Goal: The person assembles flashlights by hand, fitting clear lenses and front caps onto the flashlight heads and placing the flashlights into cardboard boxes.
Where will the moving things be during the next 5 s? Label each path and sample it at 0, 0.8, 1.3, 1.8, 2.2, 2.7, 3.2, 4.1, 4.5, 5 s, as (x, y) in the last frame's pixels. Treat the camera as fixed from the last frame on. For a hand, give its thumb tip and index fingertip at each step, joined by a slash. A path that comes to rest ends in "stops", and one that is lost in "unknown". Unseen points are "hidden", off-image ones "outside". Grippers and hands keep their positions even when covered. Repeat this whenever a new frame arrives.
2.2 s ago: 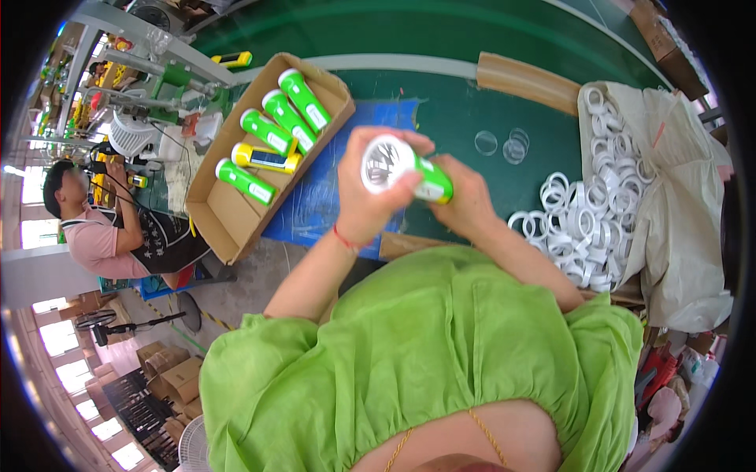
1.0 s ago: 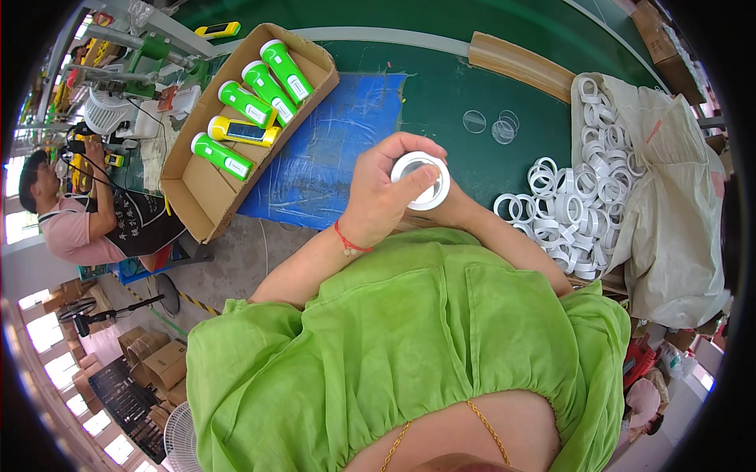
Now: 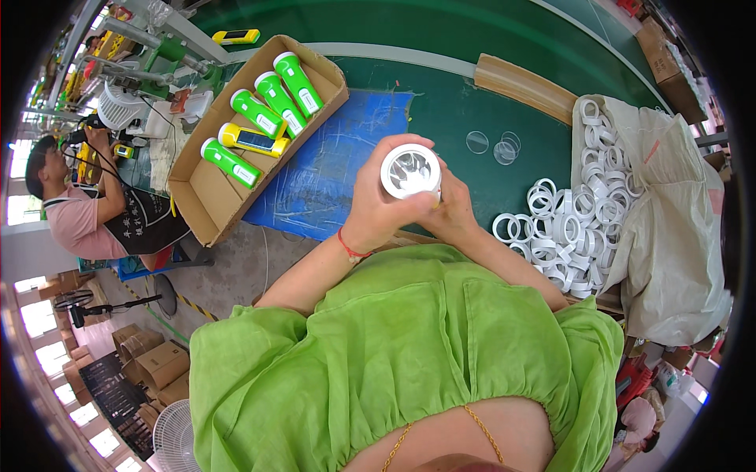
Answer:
green and yellow flashlight: (412, 175) (362, 176) (377, 182) (379, 150) (380, 169) (414, 175) (416, 167) (393, 181) stops
left hand: (427, 179)/(432, 148) (304, 123)/(345, 106) (337, 148)/(365, 125) (371, 135)/(380, 108) (380, 173)/(381, 120) (437, 209)/(429, 138) (426, 156)/(437, 141) (366, 128)/(393, 127) (389, 140)/(390, 130) (361, 137)/(390, 115)
right hand: (403, 206)/(415, 163) (367, 206)/(358, 181) (389, 236)/(376, 215) (395, 194)/(404, 158) (395, 212)/(393, 174) (398, 186)/(405, 147) (399, 189)/(408, 152) (390, 228)/(394, 191) (397, 220)/(401, 190) (400, 220)/(387, 214)

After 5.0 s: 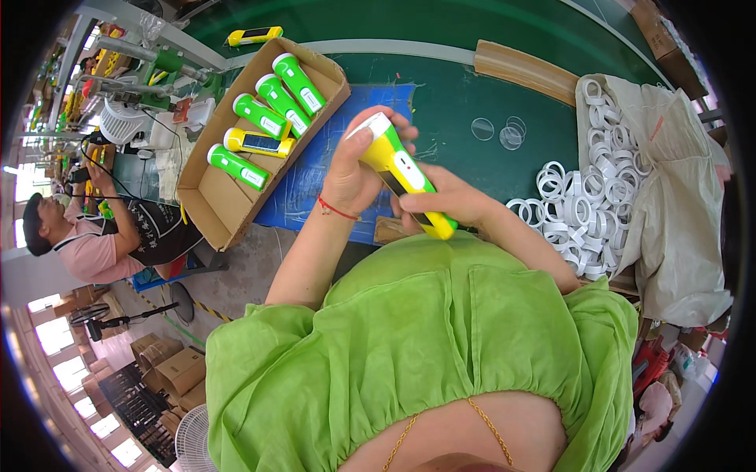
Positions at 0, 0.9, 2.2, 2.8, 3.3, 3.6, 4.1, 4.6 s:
green and yellow flashlight: (402, 175) (380, 161) (376, 166) (227, 178) stops
green and yellow flashlight: (255, 35) (255, 35) (255, 35) (255, 35) (277, 29) outside (461, 168) (482, 191)
silver reflector cup: hidden hidden (240, 39) (240, 39) (240, 39) outside (448, 131) (464, 158)
left hand: (365, 132)/(392, 108) (362, 170)/(367, 125) (360, 147)/(353, 123) (264, 82)/(232, 70) (304, 26)/(260, 26) (294, 2)/outside (435, 171)/(442, 176) (444, 156)/(453, 146)
right hand: (411, 212)/(398, 207) (392, 189)/(400, 159) (402, 211)/(393, 157) (420, 183)/(416, 152) (419, 194)/(419, 158) (417, 192)/(415, 158) (434, 137)/(423, 110) (476, 169)/(466, 144)

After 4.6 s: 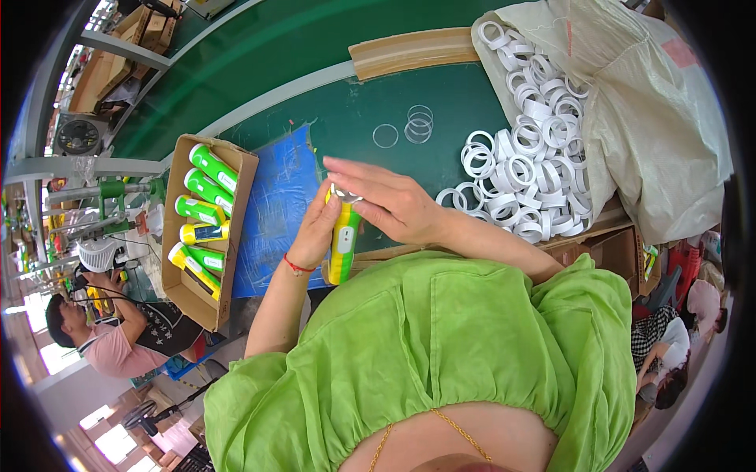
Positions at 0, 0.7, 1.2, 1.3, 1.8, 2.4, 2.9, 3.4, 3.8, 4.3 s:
green and yellow flashlight: (343, 236) (321, 219) (317, 216) (319, 212) (350, 213) (330, 208) (304, 218) (310, 235) (316, 245) (307, 244)
silver reflector cup: (346, 192) (320, 188) (324, 189) (329, 189) (354, 200) (340, 194) (308, 181) hidden hidden hidden
clear round lens: hidden (419, 115) (416, 125) (404, 130) (355, 199) (343, 190) (316, 175) hidden hidden hidden
white front cap ring: hidden hidden hidden hidden hidden (455, 134) (323, 175) (329, 197) (338, 194) (336, 182)
left hand: (336, 194)/(349, 175) (322, 191)/(331, 171) (338, 196)/(325, 170) (354, 199)/(329, 170) (373, 219)/(360, 180) (357, 204)/(342, 175) (323, 184)/(323, 159) (315, 177)/(334, 162) (321, 185)/(323, 160) (359, 226)/(349, 197)
right hand: (359, 198)/(336, 182) (420, 123)/(425, 106) (425, 126)/(423, 117) (416, 124)/(418, 118) (361, 193)/(380, 202) (466, 137)/(473, 126) (343, 192)/(336, 173) (327, 219)/(322, 200) (339, 215)/(323, 180) (350, 195)/(329, 172)

